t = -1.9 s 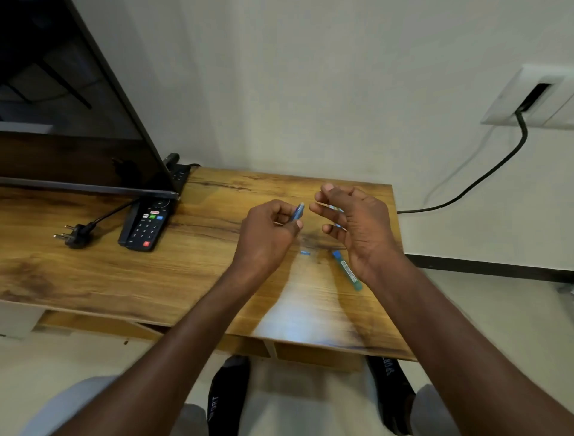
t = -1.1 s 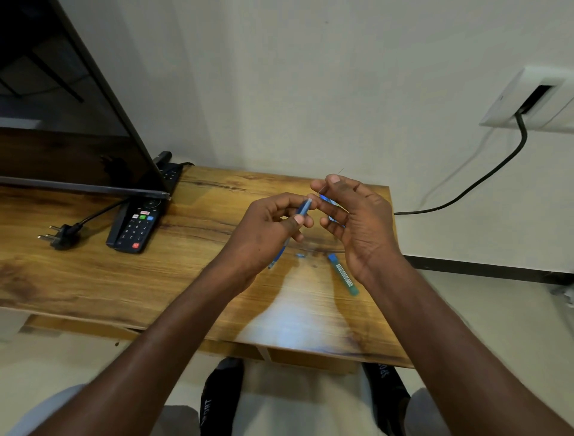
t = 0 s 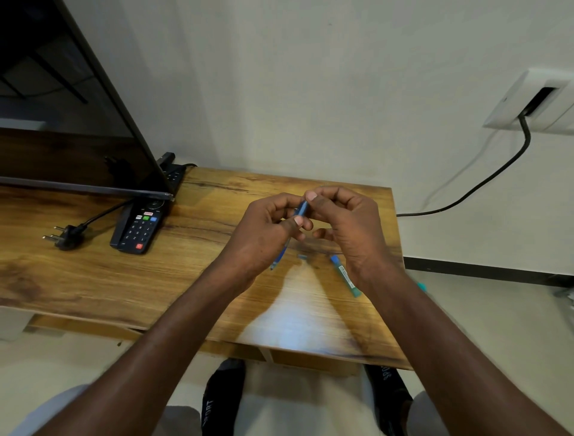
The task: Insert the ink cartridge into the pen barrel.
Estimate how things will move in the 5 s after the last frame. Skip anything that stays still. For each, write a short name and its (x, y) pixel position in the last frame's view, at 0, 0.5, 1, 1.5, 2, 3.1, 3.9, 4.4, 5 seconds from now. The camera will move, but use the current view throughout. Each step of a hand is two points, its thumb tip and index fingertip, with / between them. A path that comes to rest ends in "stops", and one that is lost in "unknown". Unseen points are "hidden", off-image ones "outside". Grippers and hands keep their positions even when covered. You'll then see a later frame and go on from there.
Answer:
blue mechanical pencil: (291, 232) (271, 230) (250, 256) (248, 257) (258, 244) (275, 226) (275, 226) (275, 223) (264, 247)
small blue end cap: (303, 257) (303, 257) (303, 257) (303, 257) (303, 257) (303, 257) (303, 257) (303, 257) (305, 232)
tiny eraser plug: hidden (281, 251) (281, 251) (280, 233) (279, 215) (290, 214) (291, 216) (288, 209) (280, 212)
left hand: (298, 216)/(312, 206) (277, 211)/(288, 198) (259, 238)/(264, 223) (259, 242)/(265, 225) (267, 229)/(272, 216) (278, 232)/(287, 216) (280, 232)/(288, 218) (276, 229)/(283, 208) (273, 231)/(283, 203)
right hand: (312, 196)/(309, 197) (314, 201)/(306, 196) (309, 246)/(300, 245) (283, 248)/(274, 246) (288, 217)/(283, 212) (297, 215)/(295, 204) (299, 215)/(292, 201) (307, 214)/(302, 206) (300, 246)/(298, 246)

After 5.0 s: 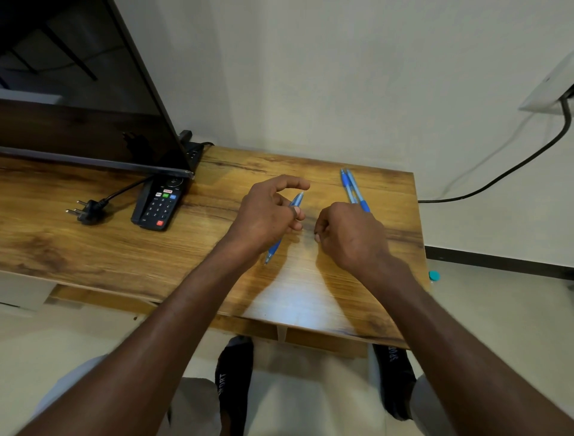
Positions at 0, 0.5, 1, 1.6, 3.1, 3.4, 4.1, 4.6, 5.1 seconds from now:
blue mechanical pencil: (284, 227) (293, 228) (300, 216) (302, 214) (315, 203) (316, 203) (348, 198) (364, 201) (357, 204)
small blue end cap: (324, 213) (329, 190) (323, 192) (321, 195) hidden hidden hidden hidden hidden
tiny eraser plug: (302, 192) (315, 196) hidden hidden hidden hidden hidden hidden hidden
left hand: (295, 212)/(305, 184) (306, 218)/(305, 188) (307, 218)/(314, 200) (307, 221)/(313, 204) (316, 209)/(319, 218) (320, 210)/(322, 221) (328, 228)/(318, 235) (314, 201)/(321, 228) (314, 203)/(321, 230)
right hand: (320, 228)/(317, 228) (337, 191)/(324, 181) (334, 196)/(323, 182) (330, 196)/(320, 185) (342, 167)/(332, 171) (344, 161)/(317, 172) (376, 156)/(359, 192) (403, 158)/(372, 185) (380, 156)/(365, 190)

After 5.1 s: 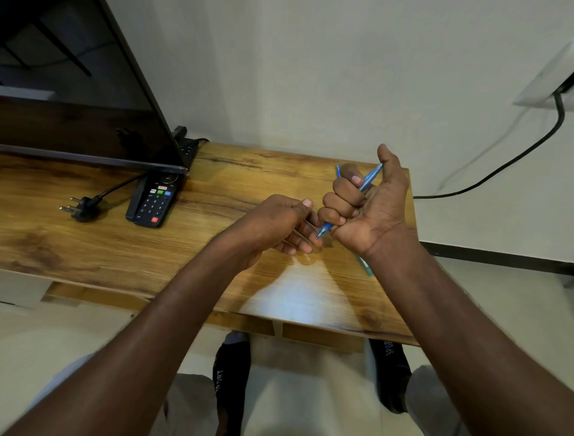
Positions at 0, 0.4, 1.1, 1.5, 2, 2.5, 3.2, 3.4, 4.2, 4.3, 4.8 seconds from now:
left hand: (308, 199)/(316, 226) (312, 201)/(319, 228) (310, 201)/(320, 227) (308, 200)/(322, 224) (307, 195)/(324, 216) (307, 197)/(324, 219) stops
right hand: (374, 152)/(359, 186) (371, 148)/(357, 186) (367, 151)/(358, 184) (381, 153)/(367, 182) (387, 160)/(372, 181) (384, 153)/(366, 180) (377, 160)/(369, 183) (381, 163)/(372, 183) stops

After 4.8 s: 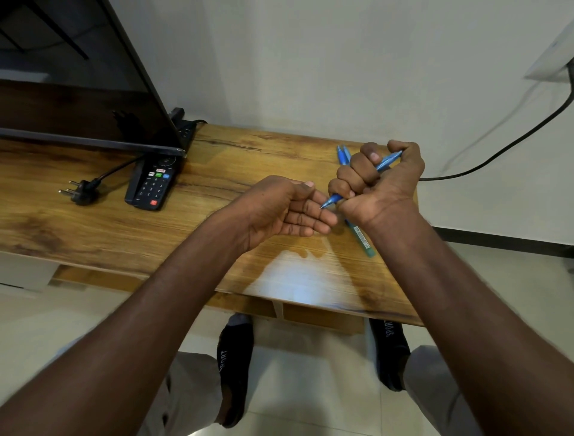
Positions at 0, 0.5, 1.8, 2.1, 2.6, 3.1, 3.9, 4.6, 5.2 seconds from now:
blue mechanical pencil: (361, 180) (369, 159) (363, 166) (364, 167) (366, 168) (366, 169) (367, 172) stops
left hand: (310, 185)/(326, 202) (306, 190)/(321, 207) (315, 182)/(328, 214) (315, 182)/(329, 213) (317, 184)/(330, 214) (319, 185)/(330, 212) stops
right hand: (386, 142)/(375, 162) (395, 106)/(370, 152) (385, 110)/(365, 156) (389, 115)/(370, 155) (389, 116)/(370, 157) (395, 116)/(372, 156) (399, 123)/(375, 156) (394, 129)/(375, 157) (390, 129)/(375, 157)

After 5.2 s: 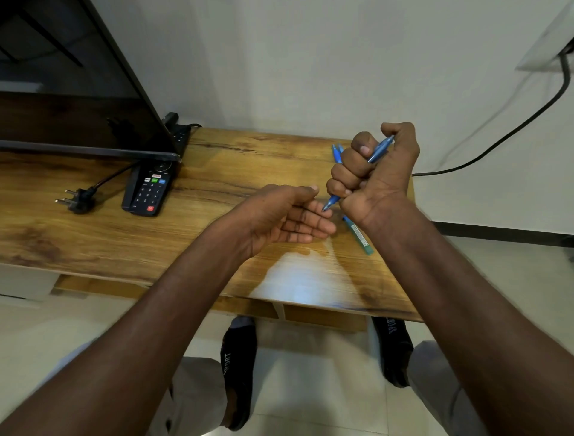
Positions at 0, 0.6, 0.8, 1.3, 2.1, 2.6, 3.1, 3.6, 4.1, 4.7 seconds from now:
right hand: (382, 127)/(368, 155) (381, 129)/(368, 156) (383, 125)/(365, 156) (382, 130)/(366, 157) (371, 131)/(362, 160) (372, 131)/(364, 158) (375, 127)/(363, 158) (380, 133)/(370, 157) (381, 137)/(370, 158) (376, 145)/(372, 160)

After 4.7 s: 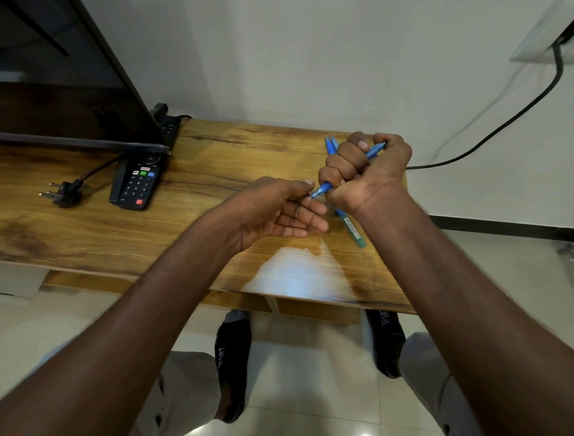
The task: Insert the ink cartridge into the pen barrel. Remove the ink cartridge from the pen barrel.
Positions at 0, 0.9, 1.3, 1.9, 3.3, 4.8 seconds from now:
blue mechanical pencil: (348, 171) (352, 161) (349, 159) (349, 162) (262, 173) (262, 173)
blue mechanical pencil: (330, 147) (330, 147) (330, 147) (330, 147) (330, 147) (333, 164)
left hand: (309, 183)/(322, 212) (315, 190)/(320, 211) (314, 193)/(320, 212) (314, 190)/(320, 210) (272, 194)/(260, 210) (318, 202)/(304, 192)
right hand: (369, 136)/(365, 151) (378, 117)/(361, 143) (380, 109)/(354, 143) (374, 115)/(357, 146) (343, 183)/(341, 184) (340, 176)/(351, 175)

